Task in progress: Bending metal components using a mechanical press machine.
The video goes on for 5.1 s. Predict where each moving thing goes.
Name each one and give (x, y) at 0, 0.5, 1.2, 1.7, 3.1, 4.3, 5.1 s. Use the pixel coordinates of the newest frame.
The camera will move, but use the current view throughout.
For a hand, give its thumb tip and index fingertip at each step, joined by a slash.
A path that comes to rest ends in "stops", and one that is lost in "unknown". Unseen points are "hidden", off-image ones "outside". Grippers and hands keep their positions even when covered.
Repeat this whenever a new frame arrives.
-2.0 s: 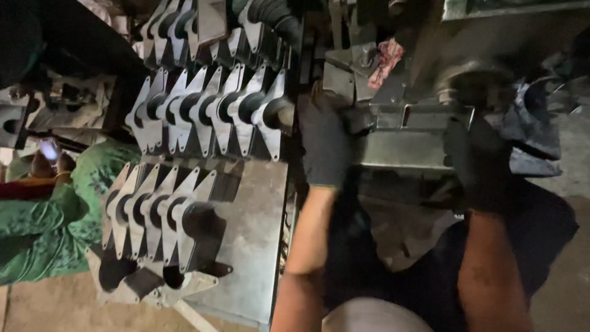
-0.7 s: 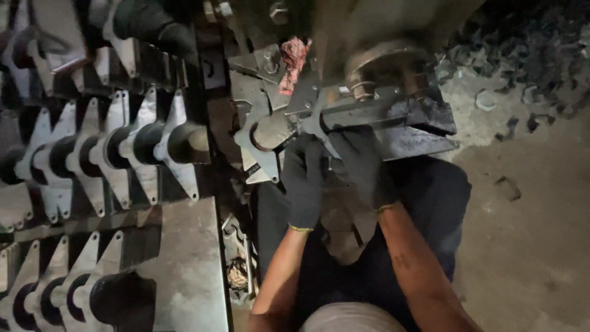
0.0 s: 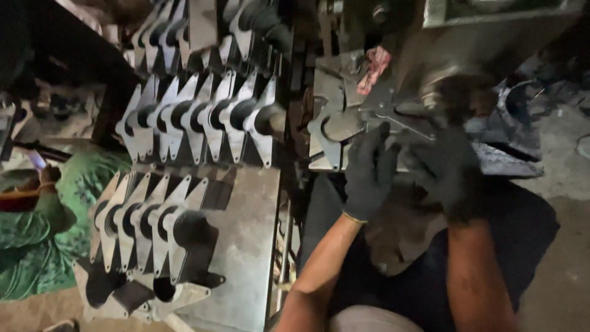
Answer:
notched metal bracket: (392, 118) (404, 134) (412, 118) (413, 118) (435, 107) hidden hidden
notched metal bracket: (317, 129) (317, 129) (317, 129) (317, 129) (317, 129) (364, 131) (387, 122)
left hand: (393, 149)/(382, 125) (399, 135)/(392, 125) (392, 146)/(397, 132) (399, 140)/(397, 133) (401, 132)/(397, 128) (360, 123)/(348, 135) (381, 144)/(383, 143)
right hand: (428, 141)/(424, 138) (417, 148)/(438, 117) (411, 143)/(409, 132) (416, 123)/(435, 100) (455, 130)/(467, 115) (443, 157)/(447, 152) (399, 162)/(409, 137)

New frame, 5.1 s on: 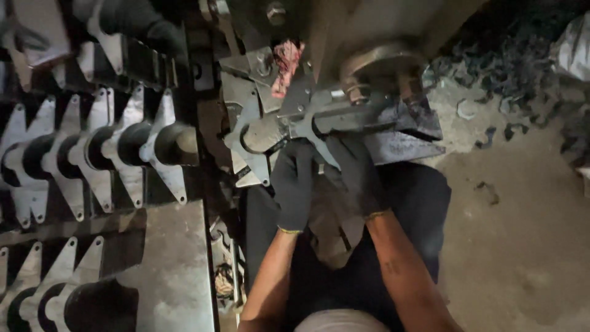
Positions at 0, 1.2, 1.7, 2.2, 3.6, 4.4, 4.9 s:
notched metal bracket: (306, 126) (329, 137) (328, 120) (333, 117) (357, 99) (345, 114) hidden
notched metal bracket: (235, 140) (235, 140) (235, 140) (235, 140) (235, 140) (242, 139) (263, 131)
left hand: (306, 151)/(307, 148) (304, 127)/(305, 124) (309, 150)/(311, 138) (317, 145)/(314, 136) (319, 130)/(312, 129) (262, 131)/(237, 122) (262, 124)/(245, 138)
right hand: (327, 165)/(331, 138) (374, 141)/(364, 136) (333, 145)/(327, 133) (328, 140)/(329, 131) (369, 122)/(374, 106) (362, 122)/(371, 109) (346, 145)/(345, 132)

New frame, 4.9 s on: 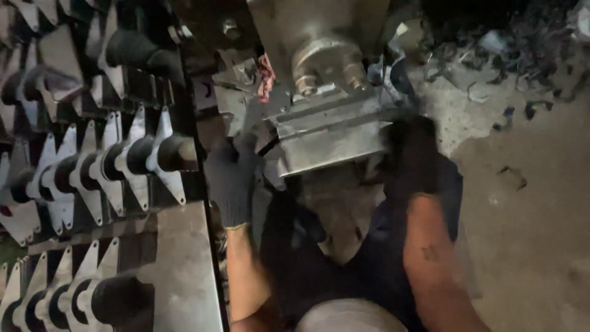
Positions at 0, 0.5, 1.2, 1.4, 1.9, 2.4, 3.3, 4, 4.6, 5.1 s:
notched metal bracket: (253, 143) (295, 133) (289, 133) (289, 130) (314, 125) (312, 122) (323, 118) (319, 103) (327, 102) (322, 111)
left hand: (248, 136)/(236, 151) (295, 139)/(300, 156) (290, 152)/(289, 148) (286, 161)/(283, 152) (309, 136)/(295, 118) (301, 141)/(303, 125) (311, 147)/(307, 140) (312, 131)/(292, 109) (294, 133)/(293, 130) (288, 136)/(282, 128)
right hand: (333, 147)/(332, 136) (309, 160)/(306, 149) (312, 142)/(311, 144) (314, 130)/(309, 142) (349, 128)/(339, 118) (312, 152)/(305, 148) (324, 137)/(347, 97) (330, 123)/(341, 105) (343, 123)/(344, 111) (337, 119)/(349, 100)

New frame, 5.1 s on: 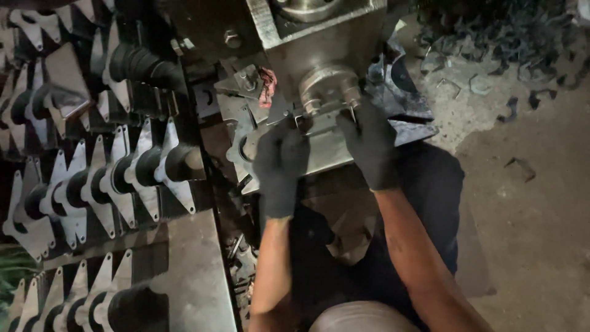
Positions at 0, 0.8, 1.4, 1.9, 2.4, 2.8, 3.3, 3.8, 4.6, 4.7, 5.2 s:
notched metal bracket: (235, 152) (284, 155) (283, 132) (288, 133) (316, 132) (305, 140) (312, 119) (306, 120) (317, 110) (317, 108) (332, 106)
left hand: (292, 138)/(285, 130) (274, 156)/(277, 166) (285, 150)/(289, 149) (294, 156)/(293, 151) (314, 142)/(302, 117) (293, 144)/(293, 132) (297, 150)/(297, 140) (302, 150)/(298, 145) (304, 141)/(288, 124) (300, 142)/(290, 134) (306, 139)/(298, 141)
right hand: (340, 117)/(351, 98) (336, 166)/(331, 146) (309, 141)/(314, 151) (310, 140)/(310, 148) (342, 127)/(332, 128) (319, 161)/(318, 140) (314, 146)/(311, 138) (307, 128)/(312, 106) (332, 130)/(338, 111) (338, 127)/(335, 111) (345, 124)/(348, 108)

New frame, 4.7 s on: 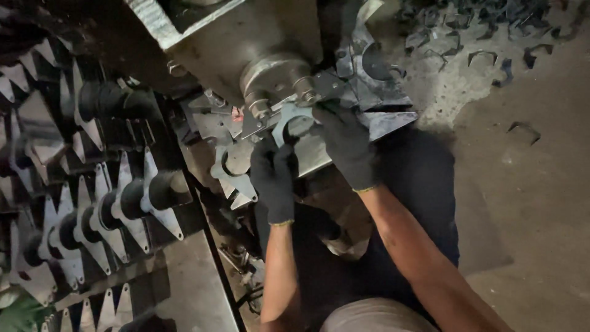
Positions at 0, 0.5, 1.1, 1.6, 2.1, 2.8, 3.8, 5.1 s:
notched metal bracket: (291, 113) (305, 110) (297, 122) hidden hidden hidden hidden hidden
notched metal bracket: (219, 169) (219, 169) (219, 169) (221, 162) (279, 142) (270, 141) (275, 150) (280, 118)
left hand: (283, 149)/(271, 143) (287, 145)/(280, 149) (244, 166)/(236, 156) (215, 170)/(212, 180) (281, 152)/(291, 162) (279, 166)/(282, 162) (264, 151)/(264, 142) (288, 152)/(303, 128)
right hand: (318, 126)/(312, 111) (321, 125)/(320, 109) (316, 127)/(322, 106) (361, 117)/(359, 114) (298, 162)/(295, 164) (291, 149)/(294, 146) (315, 158)/(309, 165) (314, 115)/(326, 88)

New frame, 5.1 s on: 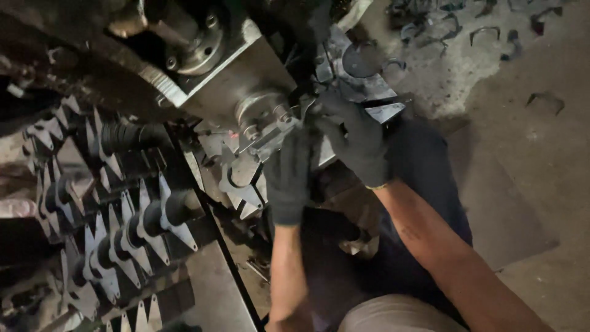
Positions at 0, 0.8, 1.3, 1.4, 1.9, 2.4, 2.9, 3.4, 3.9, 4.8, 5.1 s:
notched metal bracket: (288, 131) (293, 121) (301, 118) (301, 122) (300, 131) hidden hidden hidden hidden hidden hidden
notched metal bracket: (227, 183) (227, 183) (227, 183) (227, 183) (234, 179) (234, 177) (239, 185) (280, 159) (272, 155) (304, 150) (294, 164)
left hand: (300, 162)/(312, 138) (289, 153)/(283, 154) (292, 152)/(286, 154) (290, 153)/(285, 154) (246, 178)/(216, 185) (230, 180)/(224, 188) (235, 181)/(239, 184) (289, 166)/(299, 169) (288, 174)/(289, 167) (303, 156)/(286, 140) (264, 164)/(264, 161)
right hand: (319, 124)/(328, 97) (323, 130)/(317, 115) (322, 129)/(320, 115) (324, 128)/(320, 115) (320, 132)/(321, 115) (330, 133)/(332, 142) (307, 165)/(312, 165) (307, 164)/(311, 170) (297, 156)/(299, 159) (333, 140)/(325, 135) (321, 163)/(319, 147)

